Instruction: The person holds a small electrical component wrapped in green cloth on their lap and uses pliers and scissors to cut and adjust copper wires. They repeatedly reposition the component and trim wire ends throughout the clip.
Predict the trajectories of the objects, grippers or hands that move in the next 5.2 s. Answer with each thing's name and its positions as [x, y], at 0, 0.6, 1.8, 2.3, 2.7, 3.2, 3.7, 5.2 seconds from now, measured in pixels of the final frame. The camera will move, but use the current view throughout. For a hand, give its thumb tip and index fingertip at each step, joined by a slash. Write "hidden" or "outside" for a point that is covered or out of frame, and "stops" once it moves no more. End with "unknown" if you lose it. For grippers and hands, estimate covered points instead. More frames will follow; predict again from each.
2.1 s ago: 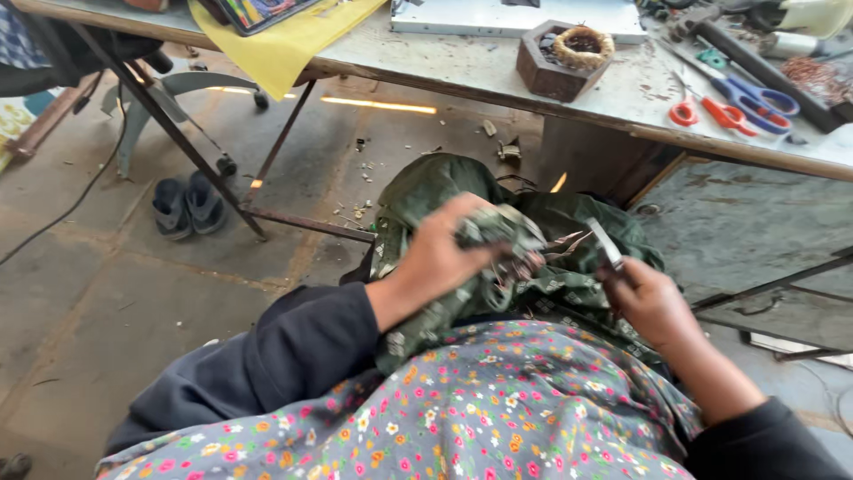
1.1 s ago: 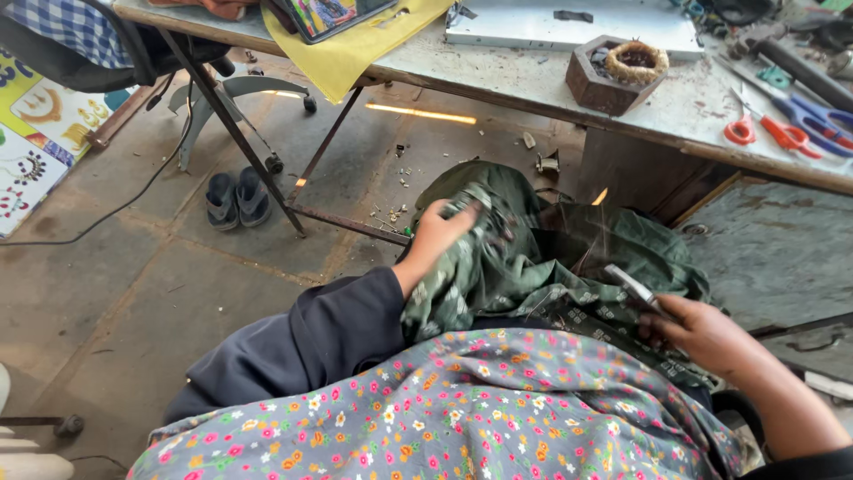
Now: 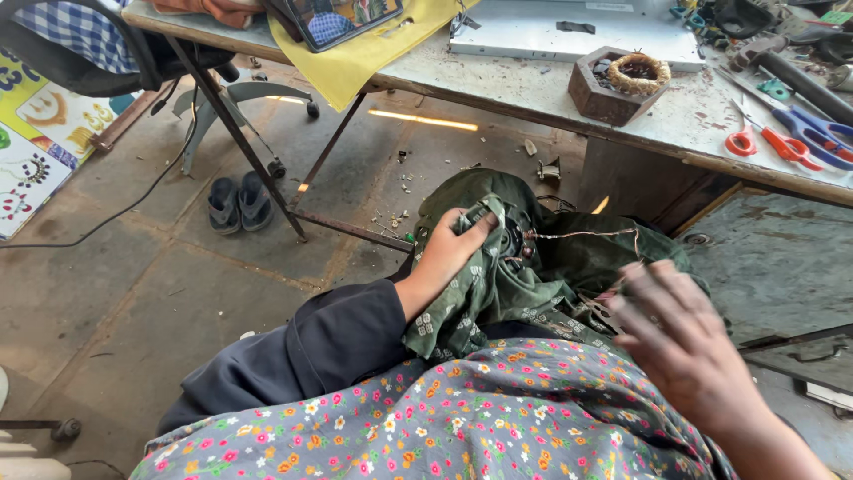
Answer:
small motor stator wrapped in green cloth: [504, 239] [513, 236] [526, 252] [528, 254] [531, 259] [541, 276] [542, 274] [523, 260]
metal pliers: [602, 315] [602, 315] [602, 315] [602, 315] [602, 315] [602, 315] [602, 315] [648, 307]
copper wire strand: [593, 233] [620, 260] [631, 276] [632, 281] [627, 289] [645, 302] [638, 305] [641, 251]
left hand: [490, 218]/[482, 223] [495, 223]/[492, 222] [509, 235]/[506, 234] [510, 238]/[507, 238] [513, 242]/[510, 240] [528, 263]/[523, 257] [528, 259]/[522, 254] [503, 248]/[501, 245]
right hand: [622, 341]/[617, 299] [703, 293]/[702, 262] [713, 296]/[715, 266] [710, 298]/[715, 284] [696, 313]/[735, 328] [718, 287]/[728, 293] [696, 296]/[702, 292] [645, 330]/[635, 312]

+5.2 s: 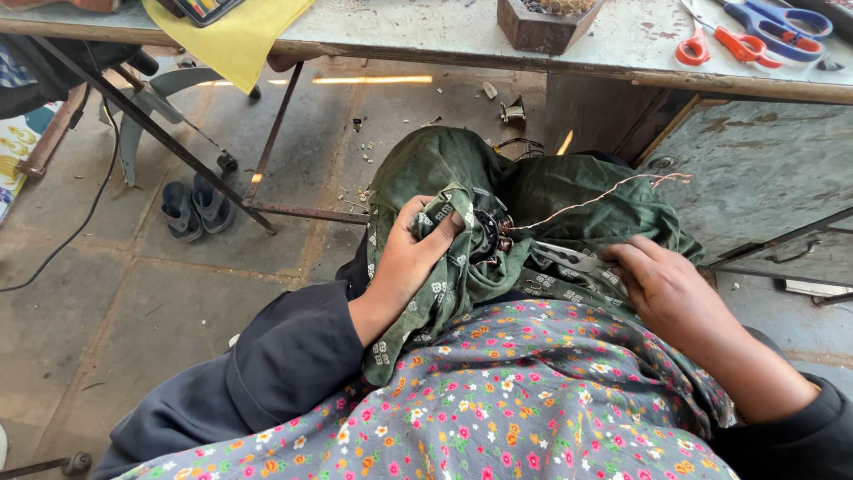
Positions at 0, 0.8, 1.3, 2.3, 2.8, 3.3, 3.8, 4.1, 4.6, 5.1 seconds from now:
small motor stator wrapped in green cloth: [478, 227] [497, 242] [498, 243] [514, 260] [509, 247] [528, 260] [478, 234] [454, 198] [487, 224] [495, 230]
metal pliers: [596, 268] [570, 288] [572, 287] [581, 263] [591, 249] [635, 223] [685, 211] [644, 230] [569, 260] [573, 274]
copper wire strand: [600, 196] [642, 221] [643, 221] [644, 201] [649, 178] [612, 205] [658, 189] [576, 205] [608, 223] [603, 257]
left hand: [455, 219]/[454, 215] [459, 226]/[465, 222] [460, 227]/[465, 223] [489, 250]/[489, 250] [480, 248]/[482, 227] [505, 275]/[509, 235] [459, 242]/[463, 197] [429, 182]/[424, 163] [469, 215]/[465, 198] [485, 222]/[472, 195]
right hand: [618, 277]/[607, 259] [591, 320]/[573, 281] [587, 326]/[571, 287] [583, 281]/[587, 254] [587, 268]/[598, 255] [632, 247]/[637, 248] [673, 232]/[683, 224] [645, 248]/[653, 243] [574, 279]/[580, 284] [576, 294]/[592, 288]

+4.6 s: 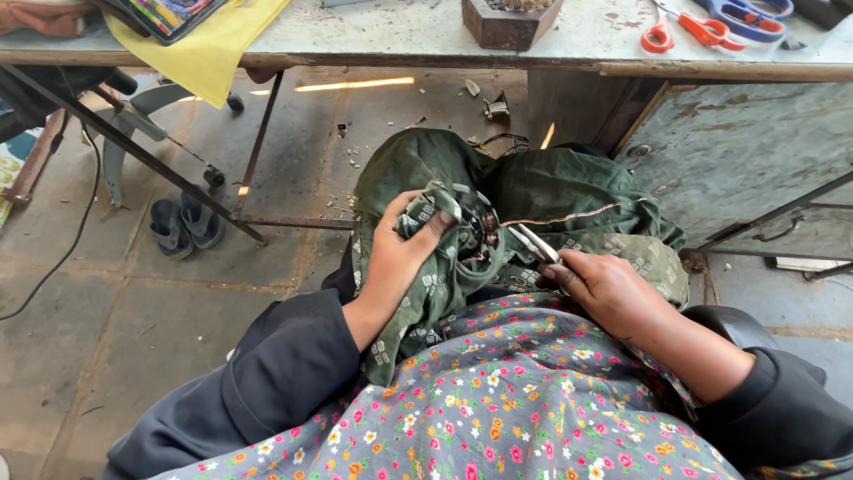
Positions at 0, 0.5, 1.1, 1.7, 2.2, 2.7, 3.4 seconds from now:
small motor stator wrapped in green cloth: [464, 224] [469, 230] [466, 227] [341, 130] [462, 218] [479, 229] [477, 241]
metal pliers: [546, 255] [551, 268] [554, 274] [662, 209] [537, 268] [532, 271] [541, 276]
copper wire strand: [580, 216] [579, 250] [580, 244] [572, 230] [564, 216] [578, 219] [555, 222]
left hand: [445, 216]/[441, 200] [458, 222]/[444, 196] [450, 217]/[441, 189] [347, 128]/[327, 109] [450, 213]/[433, 185] [474, 246]/[454, 207] [464, 226]/[458, 197]
right hand: [553, 273]/[561, 278] [555, 288]/[571, 281] [568, 300]/[585, 288] [632, 274]/[631, 271] [543, 304]/[526, 293] [541, 301]/[522, 287] [553, 307]/[559, 292]

